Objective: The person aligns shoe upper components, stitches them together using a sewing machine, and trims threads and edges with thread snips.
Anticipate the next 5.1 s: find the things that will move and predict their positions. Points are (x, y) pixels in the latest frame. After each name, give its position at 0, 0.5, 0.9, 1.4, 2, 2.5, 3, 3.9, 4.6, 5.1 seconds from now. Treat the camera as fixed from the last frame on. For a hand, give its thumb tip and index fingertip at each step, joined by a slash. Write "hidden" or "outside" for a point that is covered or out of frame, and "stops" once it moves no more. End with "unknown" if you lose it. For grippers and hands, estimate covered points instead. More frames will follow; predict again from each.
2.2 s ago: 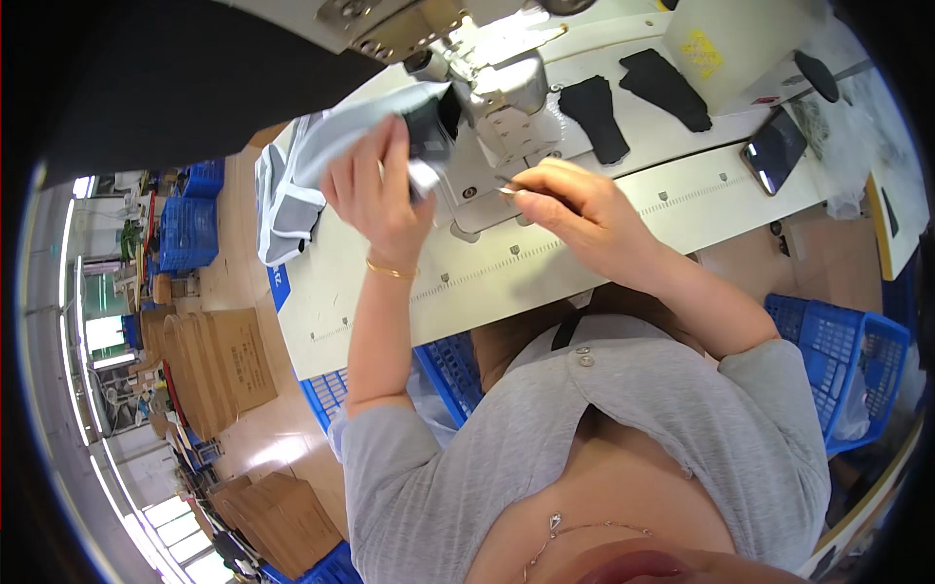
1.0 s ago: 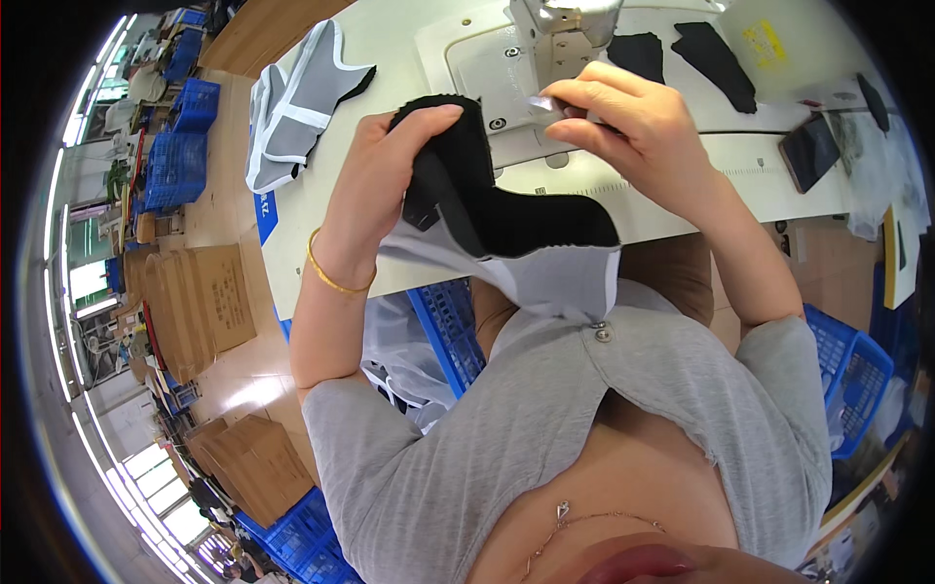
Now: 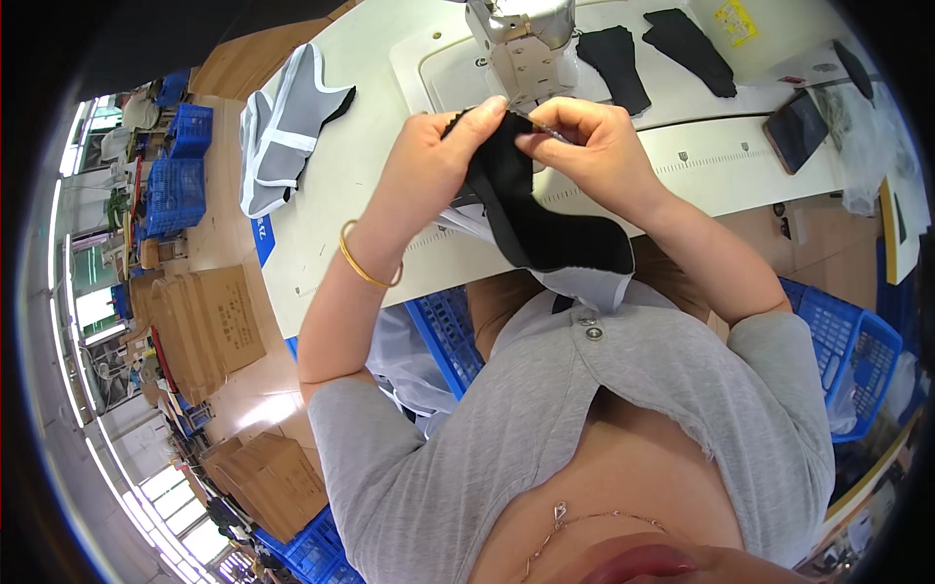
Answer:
gray shoe upper with black lining: (541, 222) (528, 190) (546, 187) (519, 196) (280, 406) (402, 405) hidden hidden hidden hidden
gray shoe upper with black lining: (298, 120) (298, 120) (298, 120) (298, 120) hidden hidden (279, 131) (497, 251) (512, 250) (563, 235)
metal thread snips: (544, 130) (570, 95) (528, 98) (523, 153) (580, 142) (534, 158) (553, 194) (559, 168) (559, 224) (683, 41)
black fabric piece: (690, 50) (690, 50) (690, 50) (690, 50) (690, 50) (690, 50) (690, 50) (690, 50) (690, 50) (672, 35)
left hand: (501, 111)/(504, 146) (466, 139)/(464, 124) (477, 138)/(477, 123) (477, 137)/(477, 125) (243, 408)/(243, 403) (433, 376)/(433, 370) (337, 102)/(326, 90) (497, 182)/(499, 173) (472, 195)/(471, 195) (520, 158)/(514, 173)
right hand: (519, 140)/(526, 141) (541, 94)/(562, 75) (526, 120)/(542, 92) (523, 178)/(540, 142) (581, 137)/(564, 127) (539, 161)/(530, 152) (513, 191)/(519, 194) (526, 169)/(533, 123) (541, 242)/(533, 218) (695, 49)/(698, 45)

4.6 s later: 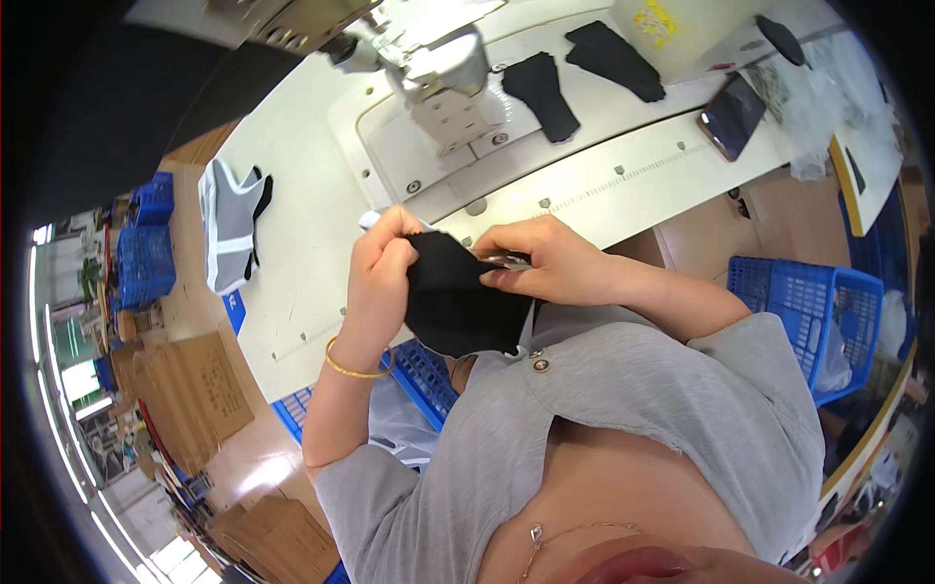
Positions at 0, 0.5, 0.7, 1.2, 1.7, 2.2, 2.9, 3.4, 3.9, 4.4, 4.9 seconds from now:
gray shoe upper with black lining: (460, 296) (505, 274) (502, 285) (509, 283) (518, 283) (543, 277) (514, 277) (508, 275) (511, 272) (516, 277) (499, 270)
metal thread snips: (505, 261) (608, 52) (589, 66) (594, 156) (620, 101) (588, 141) (611, 116) (520, 210) (517, 204) (538, 204) (532, 196)
black fabric piece: (615, 58) (596, 49) (582, 50) (602, 119) (595, 145) (547, 187) (555, 147) (629, 85) stops
left hand: (419, 248)/(417, 248) (458, 206)/(455, 221) (460, 229)/(457, 238) (458, 225)/(455, 236) (475, 233)/(474, 236) (527, 222)/(521, 210) (467, 218)/(474, 218) (441, 217)/(471, 207) (464, 220)/(471, 209) (451, 223)/(456, 211) (447, 202)/(448, 193)
right hand: (491, 282)/(480, 260) (620, 58)/(623, 54) (609, 70)/(611, 67) (606, 153)/(613, 147) (608, 119)/(611, 109) (562, 163)/(570, 161) (562, 134)/(556, 135) (499, 230)/(507, 239) (500, 227)/(509, 233) (522, 228)/(528, 218) (502, 215)/(496, 210)

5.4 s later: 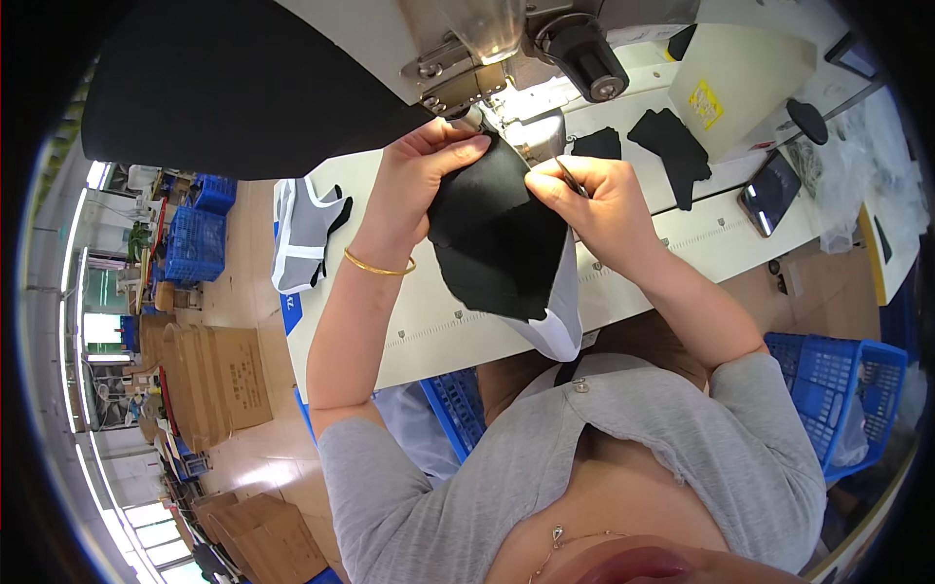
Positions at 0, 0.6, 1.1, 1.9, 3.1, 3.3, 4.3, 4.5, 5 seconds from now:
gray shoe upper with black lining: (507, 241) (498, 233) (507, 253) (518, 266) (509, 223) (499, 214) (526, 317) (534, 305) (521, 273)
metal thread snips: (570, 177) (572, 169) (570, 184) (583, 196) (557, 143) (561, 145) (607, 262) (598, 244) (615, 139)
left hand: (480, 141)/(476, 140) (478, 134)/(474, 112) (490, 195)/(491, 171) (499, 202)/(514, 183) (470, 156)/(469, 142) (428, 160)/(416, 141) (510, 289)/(518, 241) (514, 311)/(525, 283) (531, 262)/(517, 265)
right hand: (535, 180)/(555, 198) (534, 170)/(555, 190) (526, 177)/(550, 194) (544, 207)/(527, 197) (520, 148)/(549, 163) (528, 160)/(540, 155) (552, 285)/(558, 215) (554, 256)/(558, 231) (605, 148)/(608, 129)

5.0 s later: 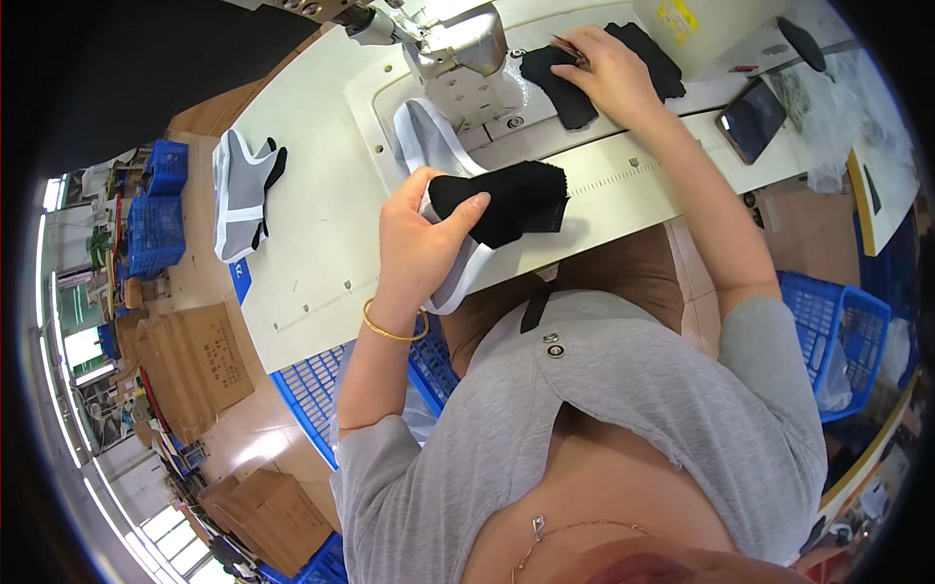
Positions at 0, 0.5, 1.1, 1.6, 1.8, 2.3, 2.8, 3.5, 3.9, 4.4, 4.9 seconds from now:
gray shoe upper with black lining: (467, 204) (462, 199) (462, 205) (462, 210) (463, 206) (466, 211) (466, 208) (462, 205) (393, 171) (376, 111) (386, 99)
metal thread snips: (573, 54) (587, 46) (523, 144) (512, 148) (525, 137) (539, 133) (531, 124) (545, 112) (529, 122) (527, 66) (529, 70)
left hand: (477, 191)/(462, 196) (462, 182)/(458, 178) (449, 178)/(458, 174) (468, 175)/(469, 175) (468, 179)/(462, 170) (470, 181)/(463, 173) (468, 181)/(462, 175) (457, 180)/(456, 173) (402, 130)/(401, 118) (357, 47)/(380, 36) (273, 124)/(277, 112)
right hand: (561, 63)/(564, 45) (573, 60)/(571, 45) (508, 163)/(507, 152) (503, 165)/(509, 147) (507, 163)/(514, 147) (524, 147)/(533, 128) (516, 139)/(533, 132) (524, 137)/(534, 135) (494, 144)/(483, 131) (472, 90)/(468, 92) (477, 90)/(470, 91)

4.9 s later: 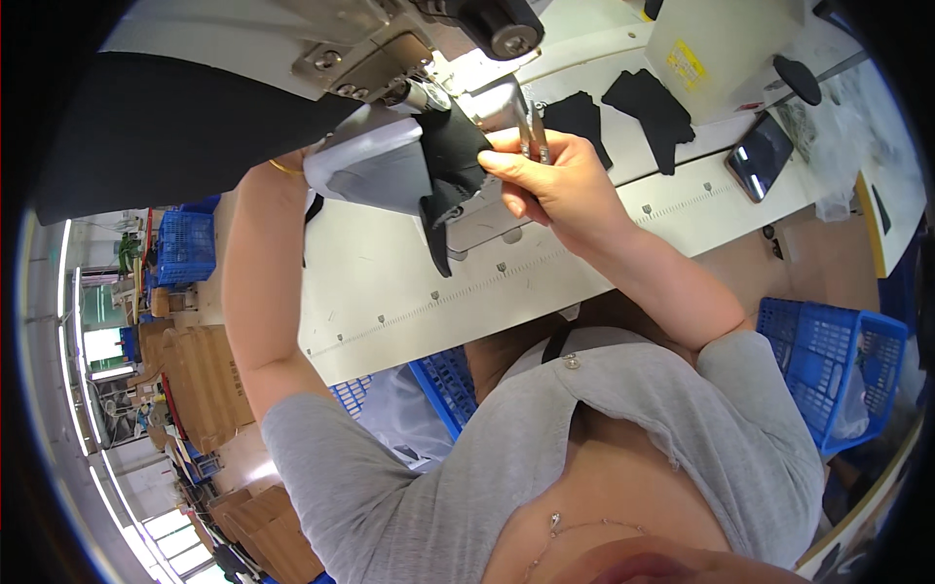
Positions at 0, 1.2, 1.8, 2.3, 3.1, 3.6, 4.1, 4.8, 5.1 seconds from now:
gray shoe upper with black lining: (406, 164) (363, 146) (348, 145) (342, 136) (387, 134) (400, 136) (432, 265) (515, 323) (470, 307)
metal thread snips: (533, 134) (513, 162) (502, 161) (497, 148) (506, 186) (483, 197) (508, 190) (523, 223) (527, 225)
left hand: (304, 182)/(307, 170) (440, 179)/(455, 157) (419, 187)/(445, 150) (406, 169)/(429, 131) (323, 104)/(320, 87) (360, 96)/(343, 96) (407, 231)/(399, 228) (491, 286)/(488, 277) (451, 261)/(449, 251)
right hand: (487, 157)/(482, 156) (470, 178)/(455, 173) (458, 177)/(441, 171) (458, 181)/(432, 149) (480, 201)/(444, 180) (459, 216)/(425, 206) (464, 213)/(460, 173) (504, 233)/(489, 207) (504, 238)/(499, 227)

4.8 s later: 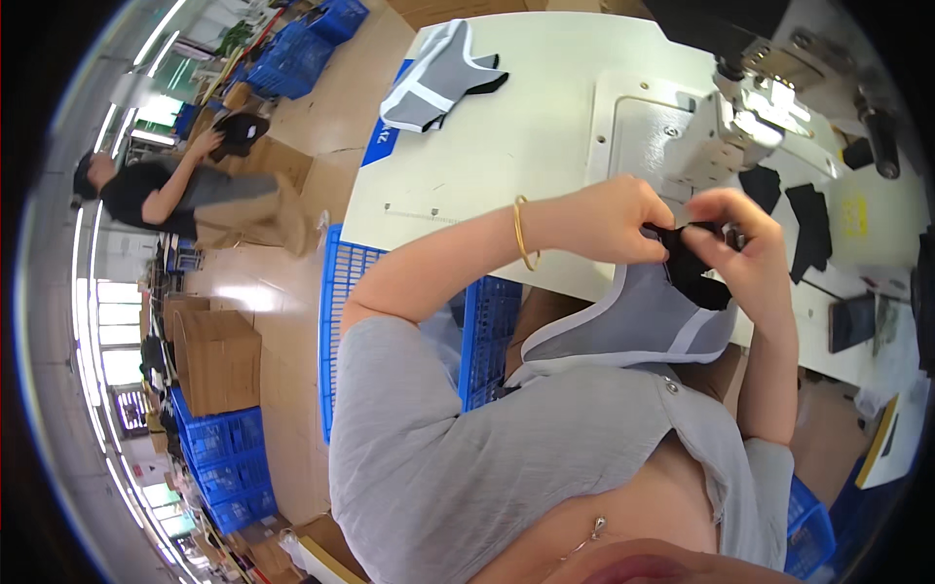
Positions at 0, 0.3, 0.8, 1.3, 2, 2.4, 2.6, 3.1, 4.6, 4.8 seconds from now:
gray shoe upper with black lining: (650, 304) (628, 263) (657, 277) (661, 274) (673, 285) (668, 287) (668, 284) (674, 292) (668, 194) (667, 194)
metal thread snips: (722, 234) (714, 237) (720, 244) (697, 257) (697, 274) (713, 268) (714, 268) (711, 284) (773, 173) (771, 175)
left hand: (648, 260)/(647, 251) (647, 215)/(659, 206) (655, 237)/(665, 225) (648, 214)/(641, 235) (650, 251)/(645, 240) (662, 253)/(661, 235) (660, 248)/(657, 235) (650, 259)/(651, 237) (694, 83)/(690, 70) (693, 85)/(688, 68)
right hand: (701, 228)/(706, 201) (690, 232)/(691, 220) (682, 248)/(683, 252) (678, 263)/(673, 246) (668, 268)/(673, 258) (677, 273)/(683, 260) (678, 271)/(683, 259) (680, 285)/(682, 270) (736, 155)/(731, 176) (736, 155)/(731, 176)

